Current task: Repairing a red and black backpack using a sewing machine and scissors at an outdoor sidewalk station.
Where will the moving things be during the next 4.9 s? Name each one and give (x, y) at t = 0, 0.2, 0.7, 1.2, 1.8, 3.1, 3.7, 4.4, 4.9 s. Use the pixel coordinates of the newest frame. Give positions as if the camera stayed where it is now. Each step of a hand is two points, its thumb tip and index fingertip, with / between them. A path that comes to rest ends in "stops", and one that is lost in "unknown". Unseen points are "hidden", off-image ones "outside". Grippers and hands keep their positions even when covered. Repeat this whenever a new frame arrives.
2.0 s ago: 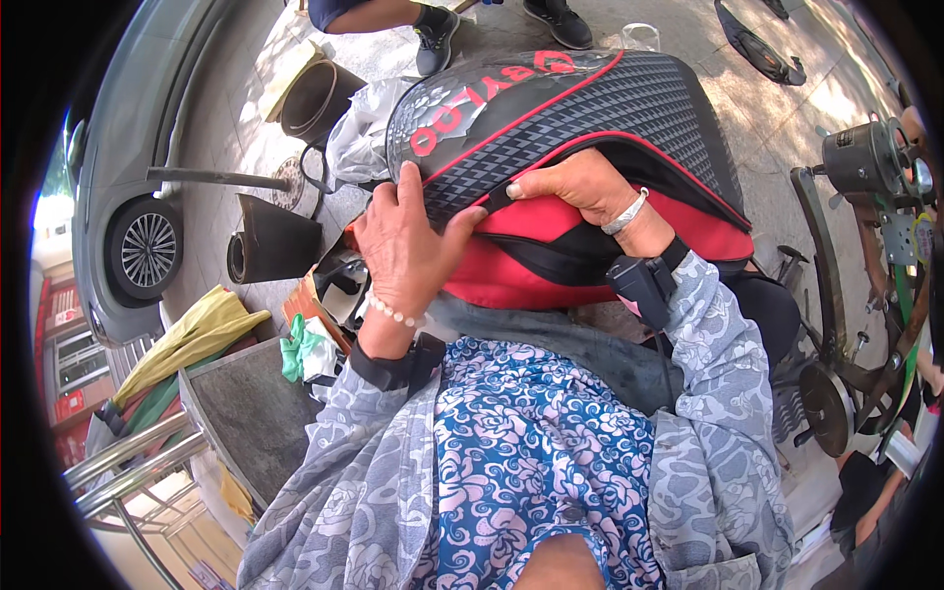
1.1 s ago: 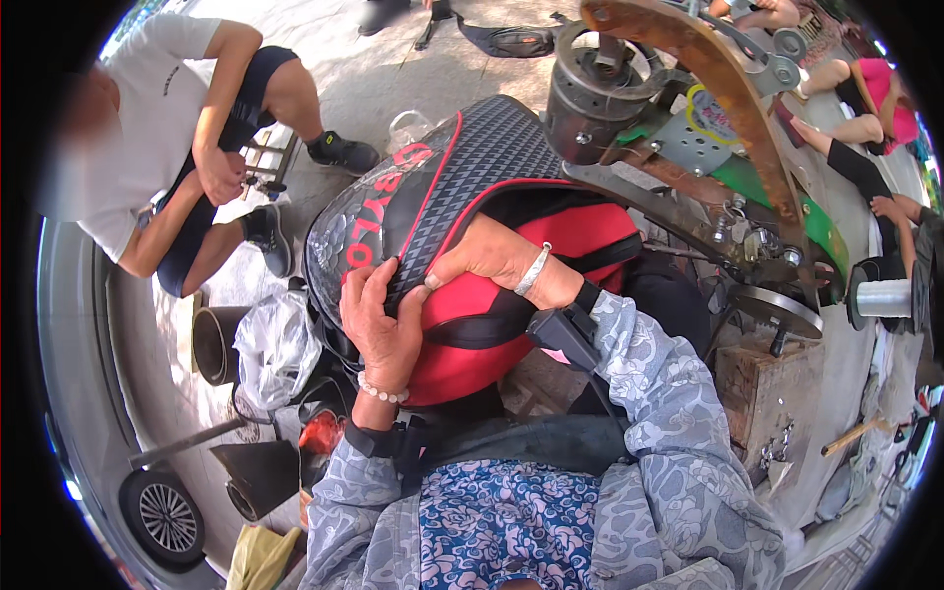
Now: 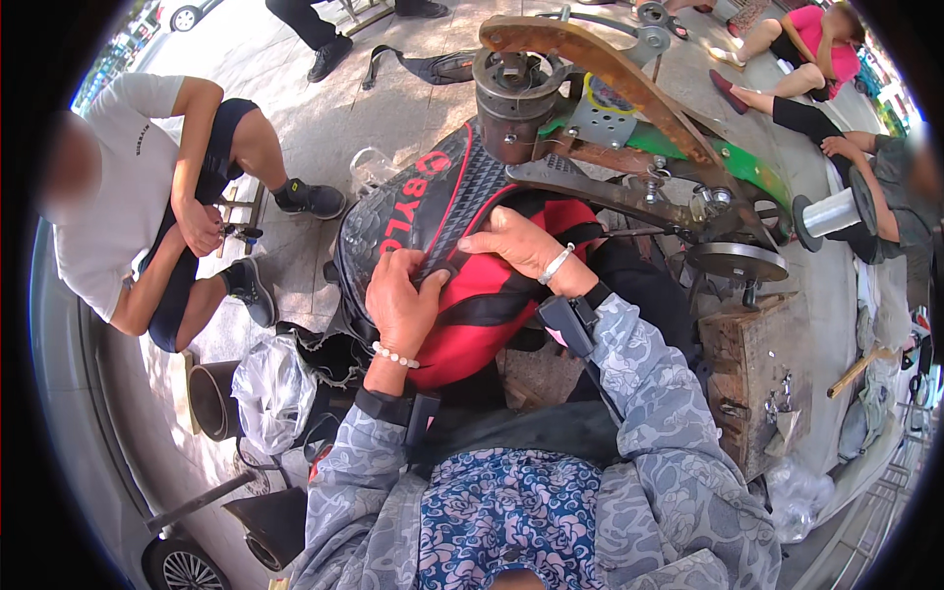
left hand: (440, 275)/(420, 259) (437, 271)/(415, 259) (438, 263)/(415, 253) (434, 267)/(413, 256) (417, 266)/(395, 254) (421, 270)/(399, 260) (429, 268)/(407, 258) (409, 264)/(388, 254) (405, 265)/(385, 256)
right hand: (465, 248)/(458, 230) (539, 249)/(533, 226) (598, 229)/(600, 203) (553, 190)/(576, 154) (581, 234)/(583, 225) (669, 238)/(667, 231) (724, 266)/(735, 271) (725, 309)/(725, 308) (728, 278)/(733, 266)

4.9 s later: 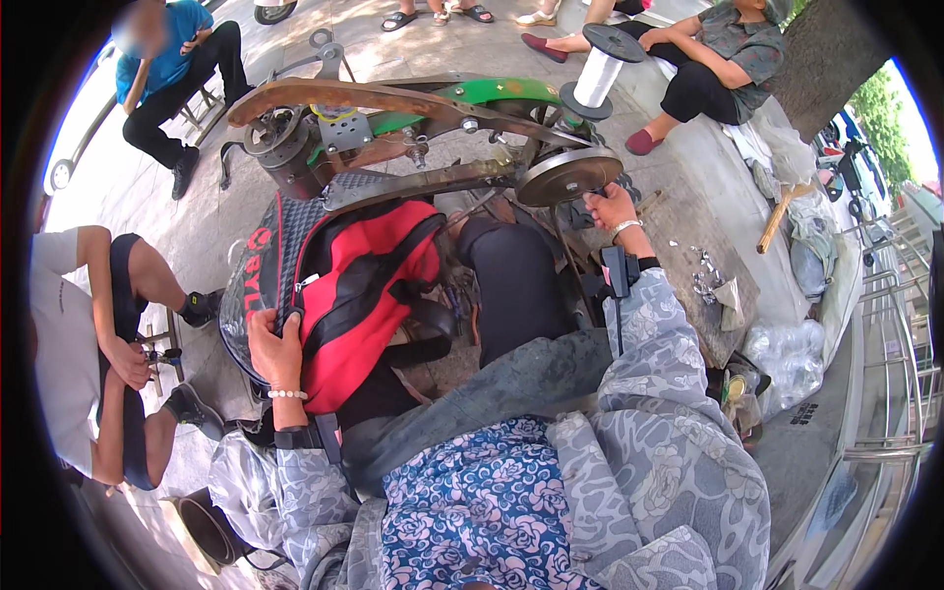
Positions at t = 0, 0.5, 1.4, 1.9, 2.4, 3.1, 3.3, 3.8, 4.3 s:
red and black backpack: (327, 283) (328, 288) (333, 288) (334, 288) (335, 292) (332, 311) (330, 305) (325, 306) (320, 302)
spool of clear thread: (599, 74) (599, 74) (599, 74) (599, 74) (599, 74) (599, 74) (599, 74) (618, 53) (705, 132)
left hand: (293, 316)/(274, 316) (293, 319)/(275, 318) (295, 316)/(277, 316) (295, 317)/(276, 315) (293, 323)/(276, 319) (292, 359)/(272, 355) (288, 360)/(266, 349) (256, 361)/(231, 348) (386, 359)/(361, 319)
right hand: (585, 197)/(586, 186) (605, 183)/(613, 169) (547, 205)/(547, 209) (568, 192)/(556, 196) (553, 244)/(555, 250) (606, 180)/(610, 160) (617, 91)/(653, 52) (617, 38)/(618, 0) (726, 117)/(722, 94)

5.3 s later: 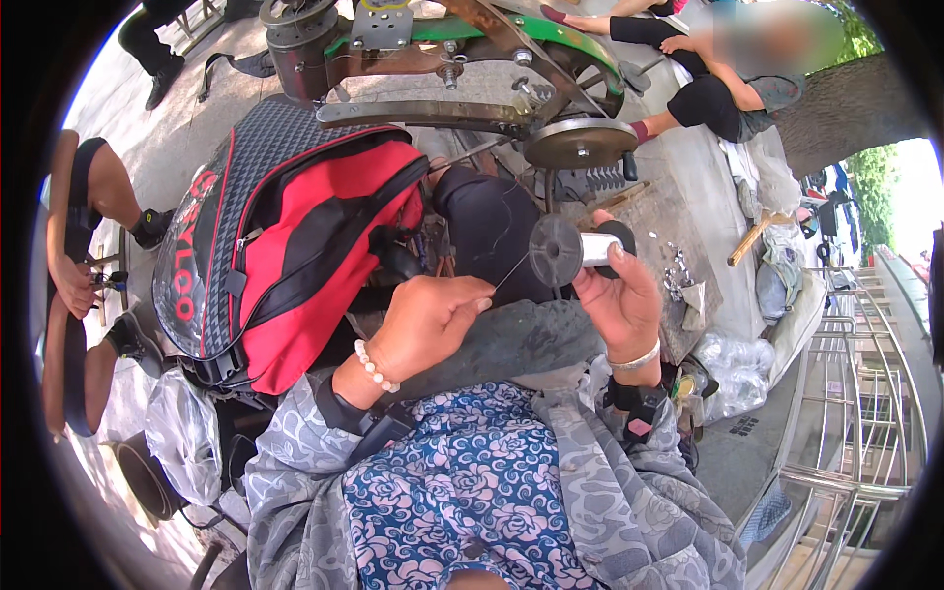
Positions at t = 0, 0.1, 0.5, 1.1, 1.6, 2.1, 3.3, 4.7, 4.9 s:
spool of clear thread: (584, 249) (581, 244) (536, 317) (537, 308) (555, 249) (521, 235) (451, 259) (464, 237) (459, 219)
left hand: (482, 304)/(490, 293) (483, 304)/(492, 292) (470, 291)/(483, 281) (480, 278)/(485, 264) (480, 280)/(487, 266) (482, 273)/(491, 256) (418, 234)/(413, 228) (460, 210)/(454, 220) (462, 191)/(454, 209)
right hand: (615, 249)/(602, 219) (609, 245)/(593, 216) (553, 320)/(546, 258) (549, 306)/(549, 252) (556, 266)/(587, 228) (543, 244)/(537, 225) (451, 273)/(477, 225) (518, 170)/(517, 171) (512, 168)/(513, 168)

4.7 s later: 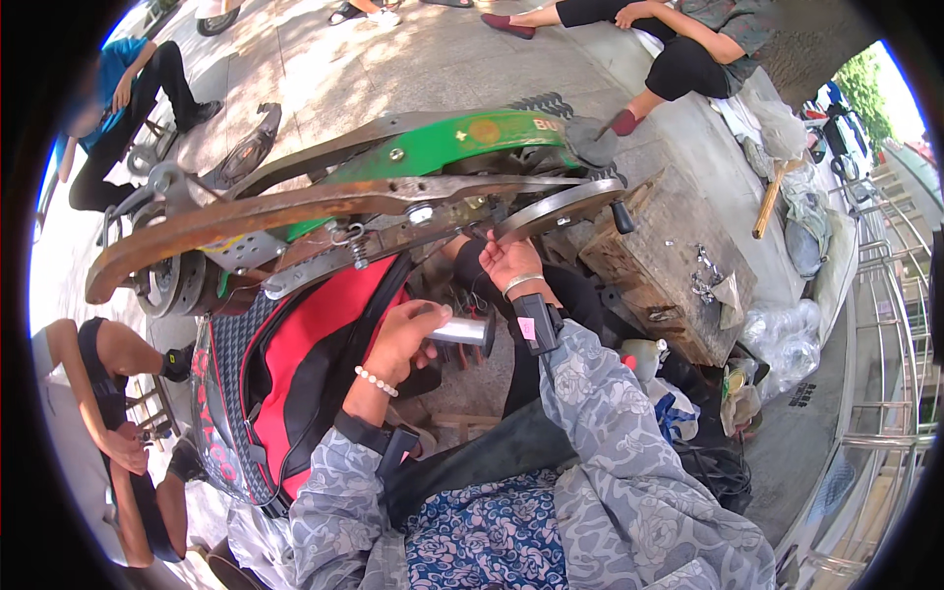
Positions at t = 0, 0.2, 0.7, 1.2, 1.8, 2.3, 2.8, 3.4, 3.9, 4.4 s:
spool of clear thread: (460, 330) (451, 316) (458, 316) (455, 307) (455, 273) (483, 246) (507, 221) (675, 141) (646, 144) (544, 211)
left hand: (446, 311)/(445, 316) (440, 294)/(440, 310) (448, 297)/(438, 308) (434, 299)/(431, 308) (450, 277)/(445, 279) (424, 278)/(438, 279) (418, 283)/(427, 284) (430, 300)/(434, 298) (440, 294)/(441, 292) (459, 282)/(457, 280)
right hand: (501, 226)/(501, 227) (495, 224)/(496, 223) (491, 220)/(491, 226) (516, 221)/(502, 219) (611, 241)/(598, 238) (492, 257)/(471, 250) (514, 228)/(500, 206) (690, 162)/(688, 153) (657, 162)/(637, 151) (563, 212)/(558, 205)

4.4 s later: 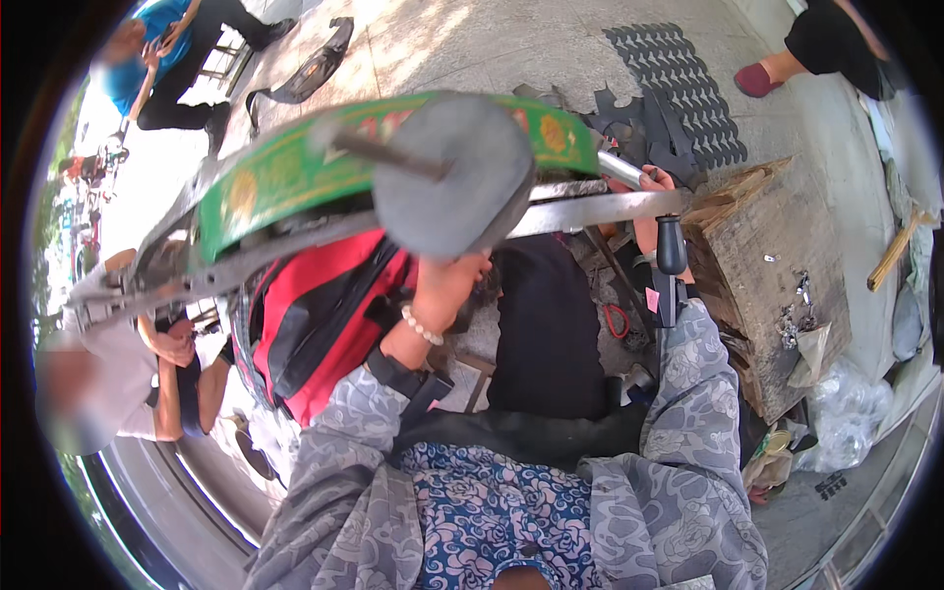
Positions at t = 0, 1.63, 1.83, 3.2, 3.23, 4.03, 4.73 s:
spool of clear thread: (622, 171) (776, 149) (796, 169) (821, 234) (815, 234) (725, 161) (734, 126)
left hand: (481, 245)/(482, 240) (381, 307)/(379, 285) (288, 315)/(250, 297) (330, 267)/(247, 227) (327, 264)/(250, 226) (263, 492)/(257, 468) (376, 575)/(387, 554)
right hand: (643, 178)/(643, 167) (795, 171)/(777, 158) (823, 201)/(802, 180) (835, 287)/(821, 241) (832, 283)/(816, 237) (749, 197)/(711, 161) (758, 157)/(726, 121)

